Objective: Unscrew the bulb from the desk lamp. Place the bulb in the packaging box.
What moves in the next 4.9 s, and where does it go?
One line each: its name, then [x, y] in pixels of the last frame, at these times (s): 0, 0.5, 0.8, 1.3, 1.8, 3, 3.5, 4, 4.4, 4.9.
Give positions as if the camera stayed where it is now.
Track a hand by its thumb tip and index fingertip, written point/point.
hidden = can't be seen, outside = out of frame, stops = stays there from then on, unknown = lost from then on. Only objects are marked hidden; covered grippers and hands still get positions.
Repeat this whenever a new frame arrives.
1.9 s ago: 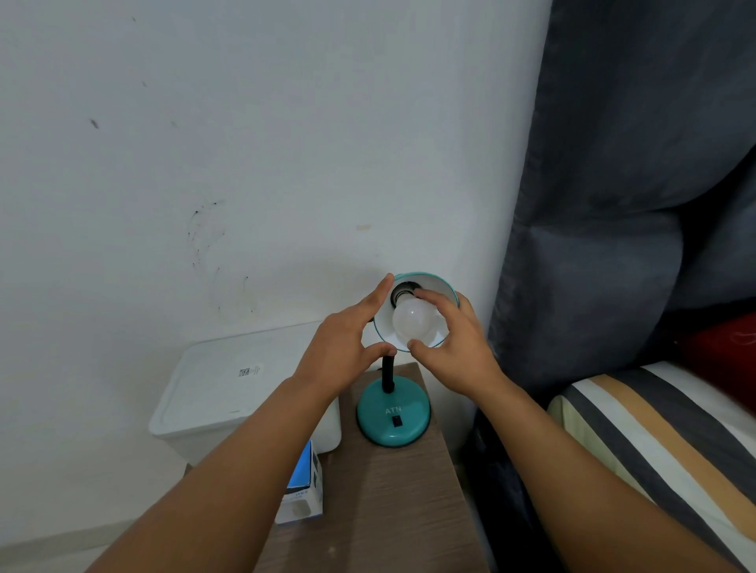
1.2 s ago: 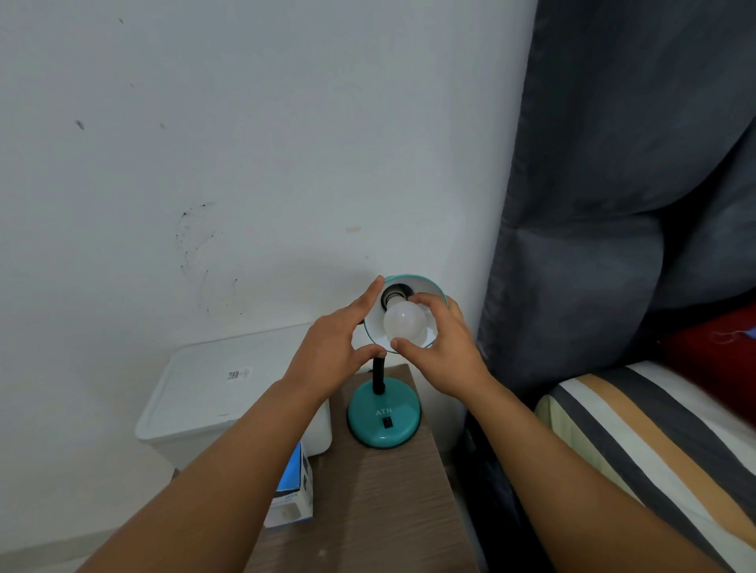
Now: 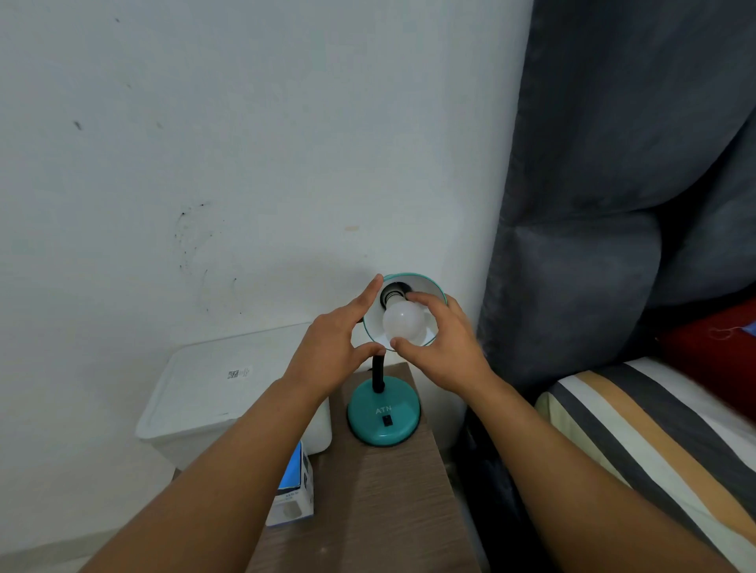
white light bulb: [404, 320] [403, 321] [403, 322] [402, 324] [405, 323] [420, 322] [445, 412] [402, 499] [390, 480] [380, 482]
left hand: [386, 348]/[377, 273] [386, 347]/[377, 274] [386, 347]/[376, 273] [386, 346]/[376, 274] [387, 346]/[377, 273] [385, 347]/[371, 269] [372, 401]/[345, 338] [385, 496]/[360, 441] [389, 507]/[366, 460] [391, 509]/[366, 467]
right hand: [392, 339]/[411, 291] [394, 342]/[414, 289] [393, 340]/[408, 297] [392, 342]/[411, 302] [392, 339]/[414, 304] [408, 337]/[432, 293] [431, 404]/[459, 350] [405, 492]/[417, 457] [396, 502]/[411, 462] [390, 511]/[408, 461]

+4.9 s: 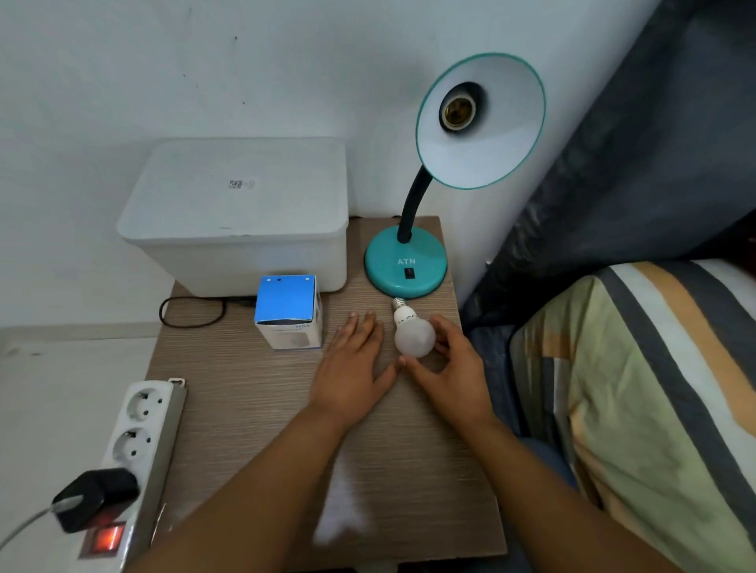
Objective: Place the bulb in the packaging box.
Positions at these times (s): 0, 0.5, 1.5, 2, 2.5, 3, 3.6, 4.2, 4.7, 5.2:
white light bulb: [413, 334] [410, 335] [399, 339] stops
white light bulb: hidden hidden hidden hidden [282, 304] [282, 304] [284, 301] [283, 300] [296, 291] [355, 303]
left hand: [401, 357]/[379, 315] [403, 358]/[378, 315] [304, 361]/[249, 318] [302, 333]/[250, 292] [292, 328]/[239, 273] [290, 330]/[245, 273] [290, 330]/[237, 254] [291, 331]/[237, 250] [294, 329]/[237, 254] [282, 330]/[261, 278]
right hand: [402, 358]/[428, 317] [400, 360]/[430, 317] [341, 324]/[346, 293] [301, 317]/[307, 282] [303, 274]/[309, 264] [302, 270]/[317, 256] [269, 311]/[299, 277] [268, 300]/[293, 282] [295, 290]/[315, 273] [363, 300]/[379, 284]

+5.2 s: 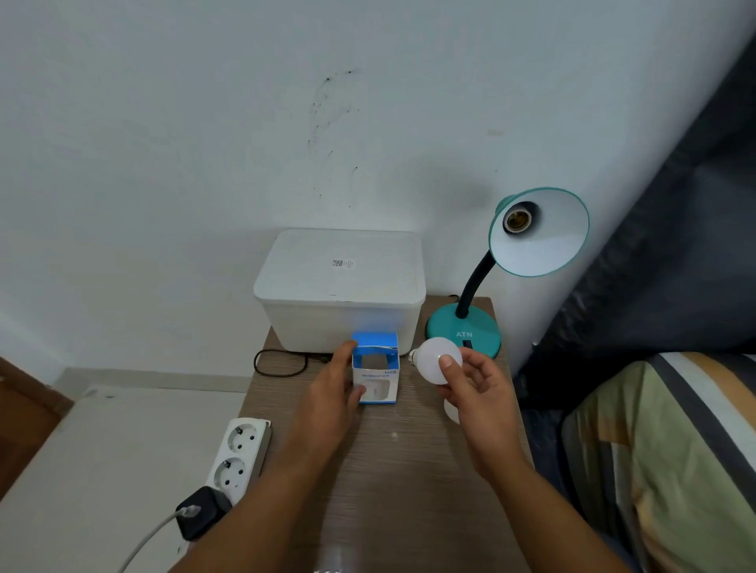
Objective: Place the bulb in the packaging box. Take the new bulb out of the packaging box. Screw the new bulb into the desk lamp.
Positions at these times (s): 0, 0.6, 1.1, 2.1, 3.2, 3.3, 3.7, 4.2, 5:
white light bulb: [437, 360] [445, 375] [497, 349] [568, 249] [540, 236] [542, 235] [538, 240] [539, 235] [534, 234]
blue and white bulb packaging box: [376, 371] [375, 369] [385, 371] [406, 369] stops
left hand: [361, 383]/[351, 336] [364, 396]/[354, 352] [393, 386]/[382, 349] [514, 277]/[523, 168] [514, 273]/[531, 183] [516, 273]/[532, 182] [518, 272]/[532, 180] stops
right hand: [443, 359]/[455, 347] [452, 376]/[463, 353] [474, 373]/[507, 332] [541, 277]/[587, 220] [526, 258]/[554, 211] [523, 259]/[555, 204] [516, 265]/[548, 216] [522, 257]/[544, 211] [519, 264]/[542, 212]

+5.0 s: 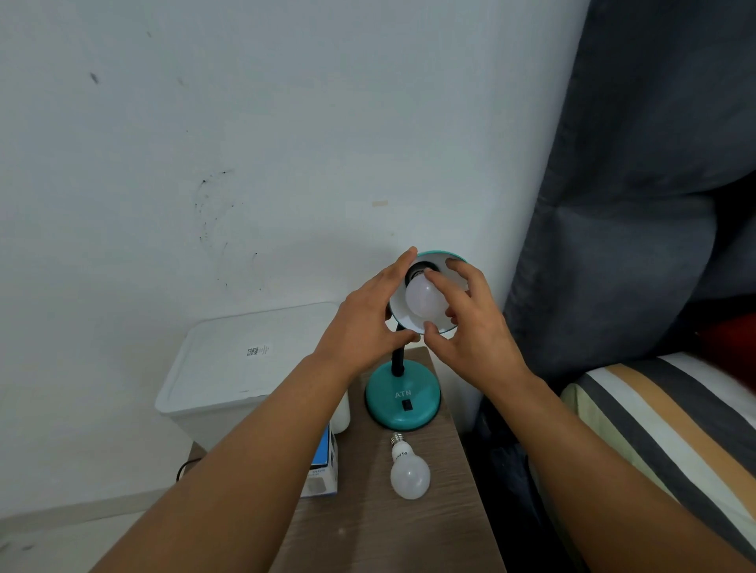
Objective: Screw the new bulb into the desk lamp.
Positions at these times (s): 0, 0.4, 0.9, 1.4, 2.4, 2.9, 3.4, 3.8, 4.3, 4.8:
right hand: [422, 325]/[430, 273] [419, 322]/[436, 276] [412, 318]/[441, 272] [421, 324]/[441, 274] [417, 311]/[443, 266] [416, 322]/[441, 270] [421, 327]/[437, 271] [422, 319]/[446, 276] stops

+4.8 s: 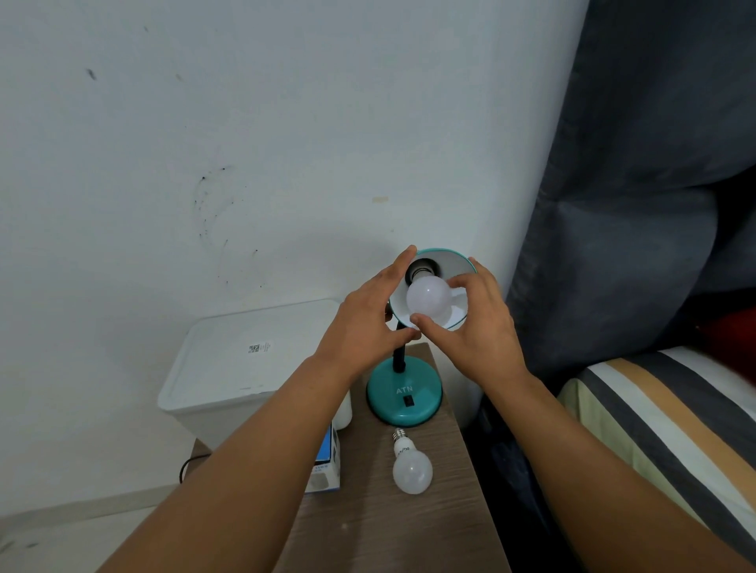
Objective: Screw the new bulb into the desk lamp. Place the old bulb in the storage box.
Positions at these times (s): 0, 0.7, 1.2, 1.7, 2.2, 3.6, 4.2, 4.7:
white storage box lid: [256, 351] [256, 351] [256, 351] [256, 351] [256, 351] [244, 345] [278, 552] outside
left hand: [422, 327]/[408, 248] [427, 328]/[412, 246] [424, 328]/[408, 247] [410, 336]/[392, 241] [279, 364]/[259, 315] [216, 408]/[154, 342] outside/[150, 541] outside
right hand: [415, 318]/[448, 277] [418, 308]/[453, 270] [416, 317]/[439, 269] [421, 315]/[452, 264] [335, 382]/[344, 321] [279, 400]/[338, 309] outside/[395, 466] outside/[439, 562]

